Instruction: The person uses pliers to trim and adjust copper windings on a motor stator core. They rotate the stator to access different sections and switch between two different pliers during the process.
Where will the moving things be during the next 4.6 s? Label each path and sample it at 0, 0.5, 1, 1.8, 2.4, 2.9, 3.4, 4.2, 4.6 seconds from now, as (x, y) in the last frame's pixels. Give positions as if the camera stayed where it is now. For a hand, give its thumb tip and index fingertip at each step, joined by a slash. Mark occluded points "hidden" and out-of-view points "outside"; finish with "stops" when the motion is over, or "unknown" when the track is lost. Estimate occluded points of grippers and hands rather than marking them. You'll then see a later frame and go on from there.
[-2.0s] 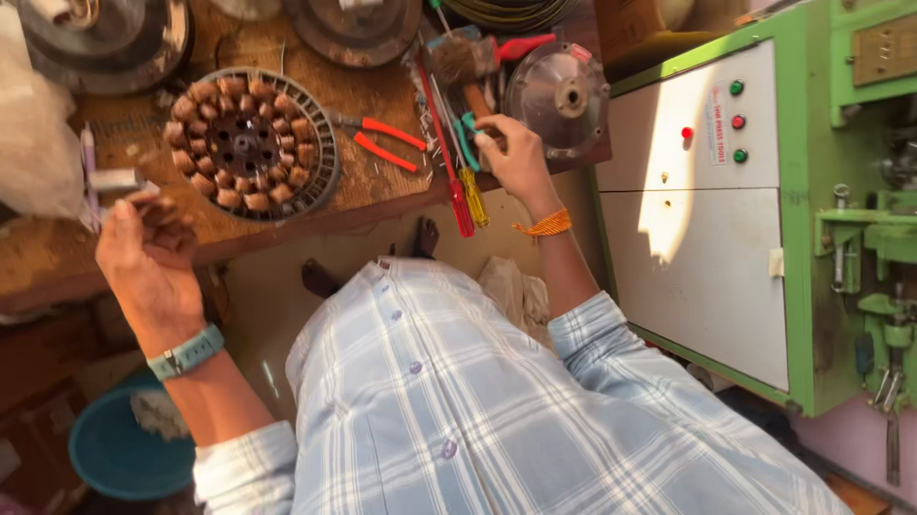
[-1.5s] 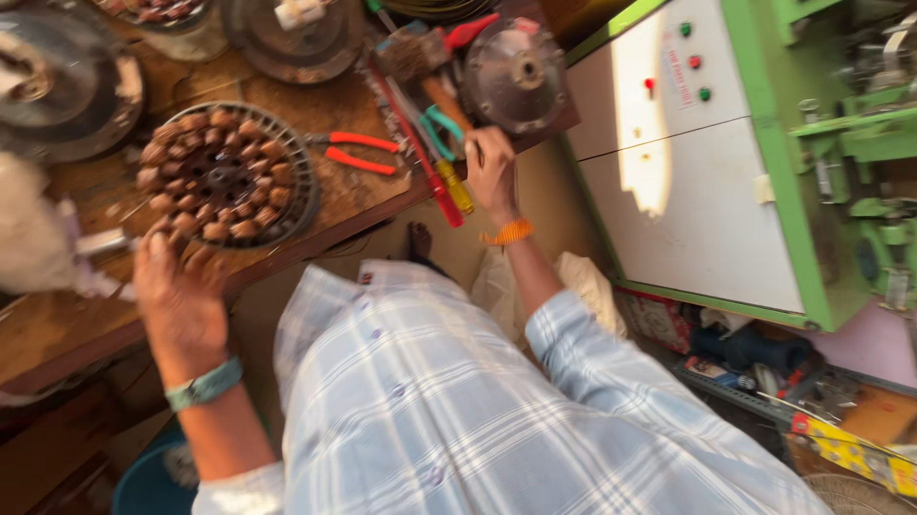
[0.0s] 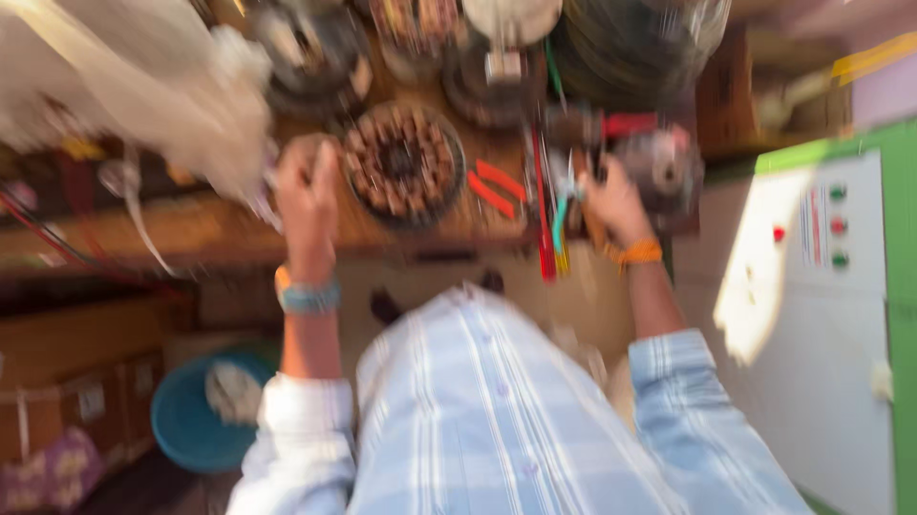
copper-wound motor stator: (398, 159) (398, 164) (372, 166) (363, 159) (360, 163) (358, 160) (364, 160) (361, 167) (356, 167)
teal-handled long-nose pliers: (569, 193) (495, 219) (450, 231) (423, 226) (437, 219) (422, 218) (432, 222) (480, 230) (450, 235)
left hand: (331, 153)/(335, 155) (388, 161)/(344, 118) (364, 161)/(269, 130) (424, 213)/(341, 125) (359, 178)/(286, 137) (431, 210)/(315, 152) (367, 149)/(293, 124) (349, 151)/(260, 142) (345, 130)/(327, 114)
right hand: (574, 168)/(599, 144) (498, 233)/(502, 201) (461, 248)/(461, 219) (438, 243)/(432, 207) (455, 246)/(439, 199) (484, 251)/(448, 196) (449, 245)/(458, 244) (481, 223)/(476, 237) (445, 212)/(460, 197)

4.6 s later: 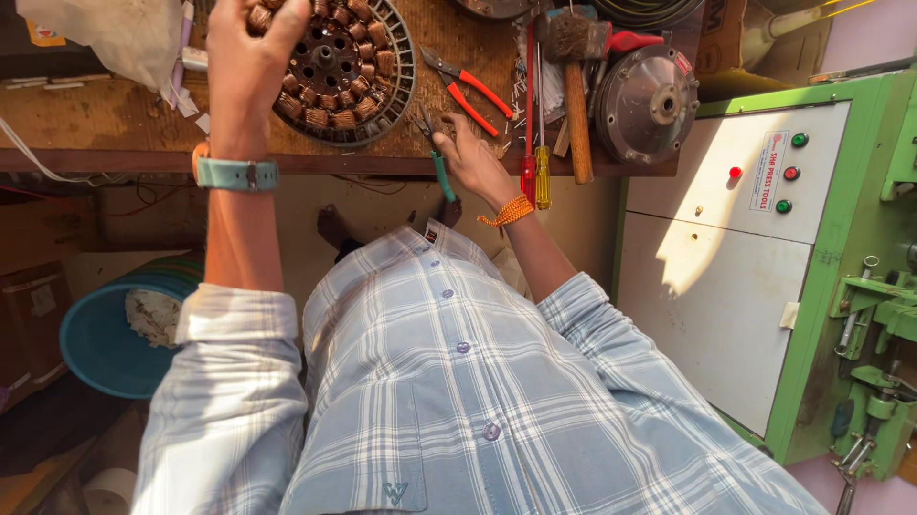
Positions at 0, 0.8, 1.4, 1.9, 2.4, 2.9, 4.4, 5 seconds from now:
teal-handled long-nose pliers: (436, 154) (419, 147) (417, 135) (413, 147) (486, 107) (437, 146) (427, 137) (413, 152)
left hand: outside (292, 13)/outside (380, 81)/outside (286, 42)/(203, 10) (304, 53)/outside (358, 128)/outside (395, 98)/outside (371, 130)/(302, 19)
right hand: (424, 124)/(439, 108) (417, 163)/(417, 119) (425, 159)/(417, 109) (418, 169)/(418, 182) (480, 113)/(462, 132) (423, 131)/(430, 110) (424, 158)/(425, 111) (415, 165)/(382, 172)

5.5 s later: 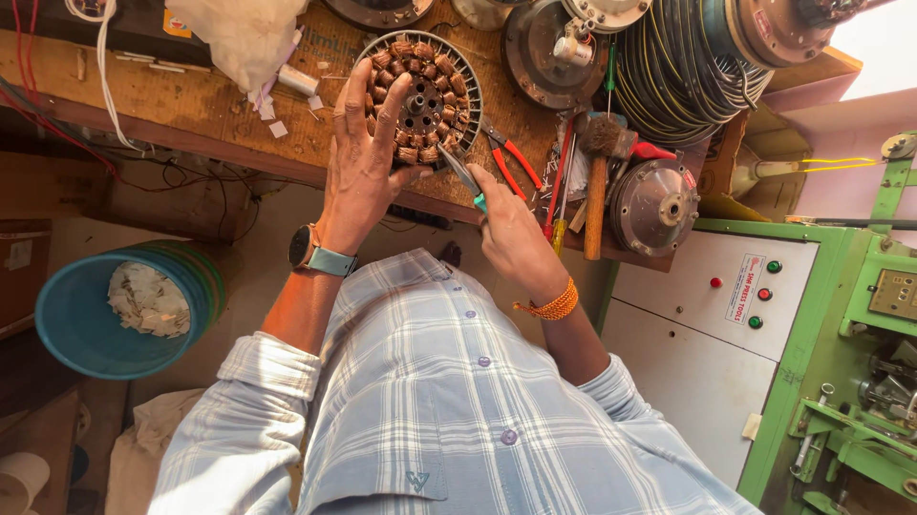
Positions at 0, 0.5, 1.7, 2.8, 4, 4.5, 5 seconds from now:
teal-handled long-nose pliers: (470, 183) (478, 198) (502, 205) (474, 199) (474, 200) (478, 191) (473, 184)
right hand: (484, 217)/(473, 166) (476, 208)/(458, 204) (501, 195)/(501, 180) (463, 208)/(464, 169) (489, 233)/(480, 190) (497, 230)/(476, 177) (503, 233)/(481, 171)

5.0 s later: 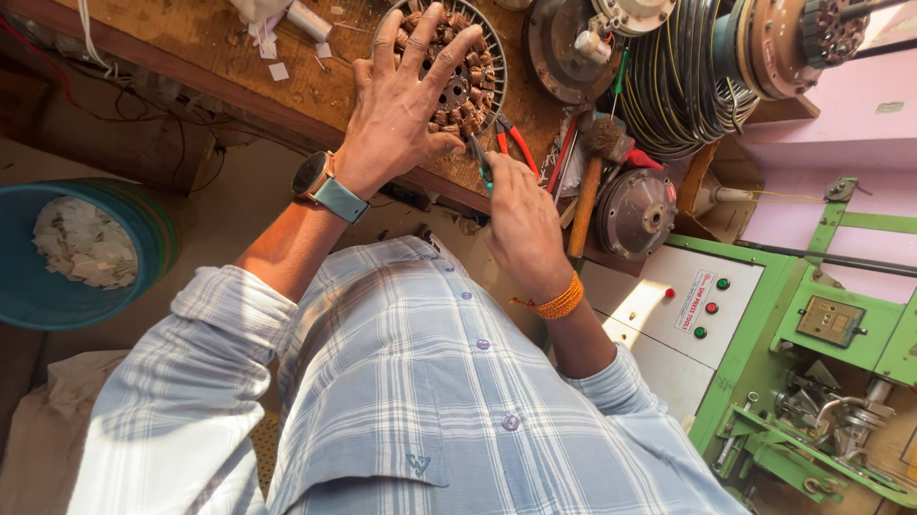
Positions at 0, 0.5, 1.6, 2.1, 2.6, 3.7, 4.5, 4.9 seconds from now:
copper-wound motor stator: (437, 72) (440, 76) (443, 78) (441, 91) (430, 90) stops
teal-handled long-nose pliers: (484, 166) (481, 170) (499, 183) (502, 212) (489, 191) stops
left hand: (457, 154)/(474, 34) (474, 163)/(466, 42) (453, 151)/(463, 32) (427, 166)/(465, 43) (418, 159)/(472, 33) (413, 166)/(447, 75) (415, 165)/(441, 77) (415, 164)/(452, 84)
right hand: (506, 220)/(496, 154) (499, 214)/(493, 154) (503, 184)/(485, 200) (489, 207)/(482, 220) (487, 171)/(487, 156) (487, 210)/(491, 182) (482, 201)/(485, 173) (477, 191)/(480, 158)

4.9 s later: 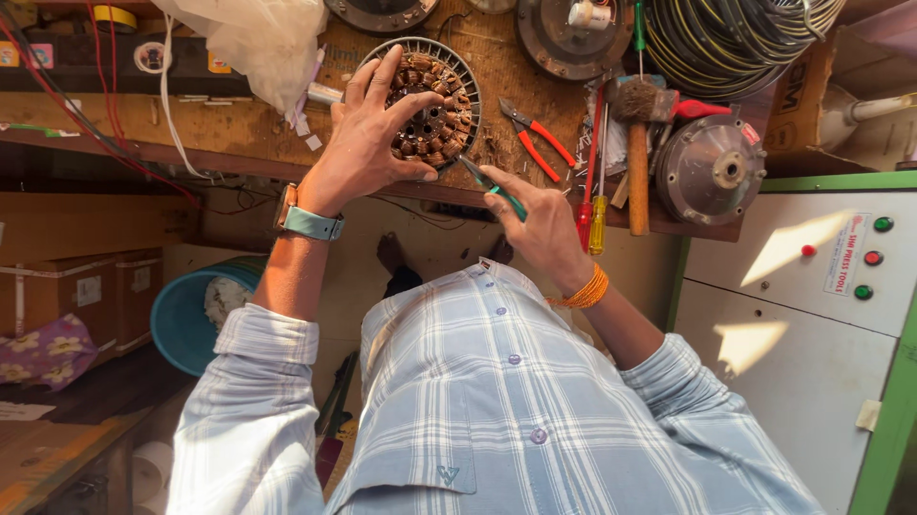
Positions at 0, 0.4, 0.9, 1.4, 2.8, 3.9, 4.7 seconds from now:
teal-handled long-nose pliers: (490, 186) (481, 183) (483, 194) (535, 164) (489, 186) (486, 174) (489, 178)
left hand: (430, 183)/(439, 99) (461, 159)/(416, 46) (443, 191)/(431, 67) (444, 180)/(403, 55) (446, 172)/(398, 46) (465, 182)/(411, 39) (436, 184)/(429, 90)
right hand: (482, 193)/(480, 160) (478, 200)/(483, 165) (485, 212)/(486, 230) (529, 168)/(516, 186) (494, 201)/(494, 167) (495, 206)/(477, 154) (496, 201)/(489, 179)

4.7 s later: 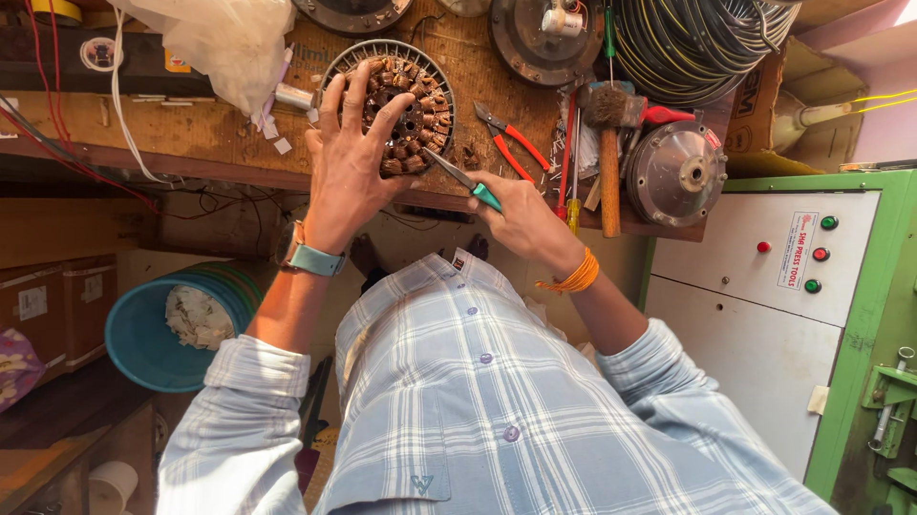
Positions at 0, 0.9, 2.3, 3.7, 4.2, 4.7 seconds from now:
teal-handled long-nose pliers: (468, 183) (453, 197) (506, 178) (468, 183) (460, 167) (476, 177)
left hand: (415, 190)/(408, 97) (403, 186)/(408, 100) (410, 188)/(419, 117) (416, 173)/(358, 56) (423, 176)/(360, 51) (448, 148)/(371, 45)
right hand: (476, 206)/(468, 185) (459, 214)/(448, 186) (511, 179)/(488, 181) (475, 199)/(477, 167) (469, 189)/(464, 157) (478, 196)/(484, 158)

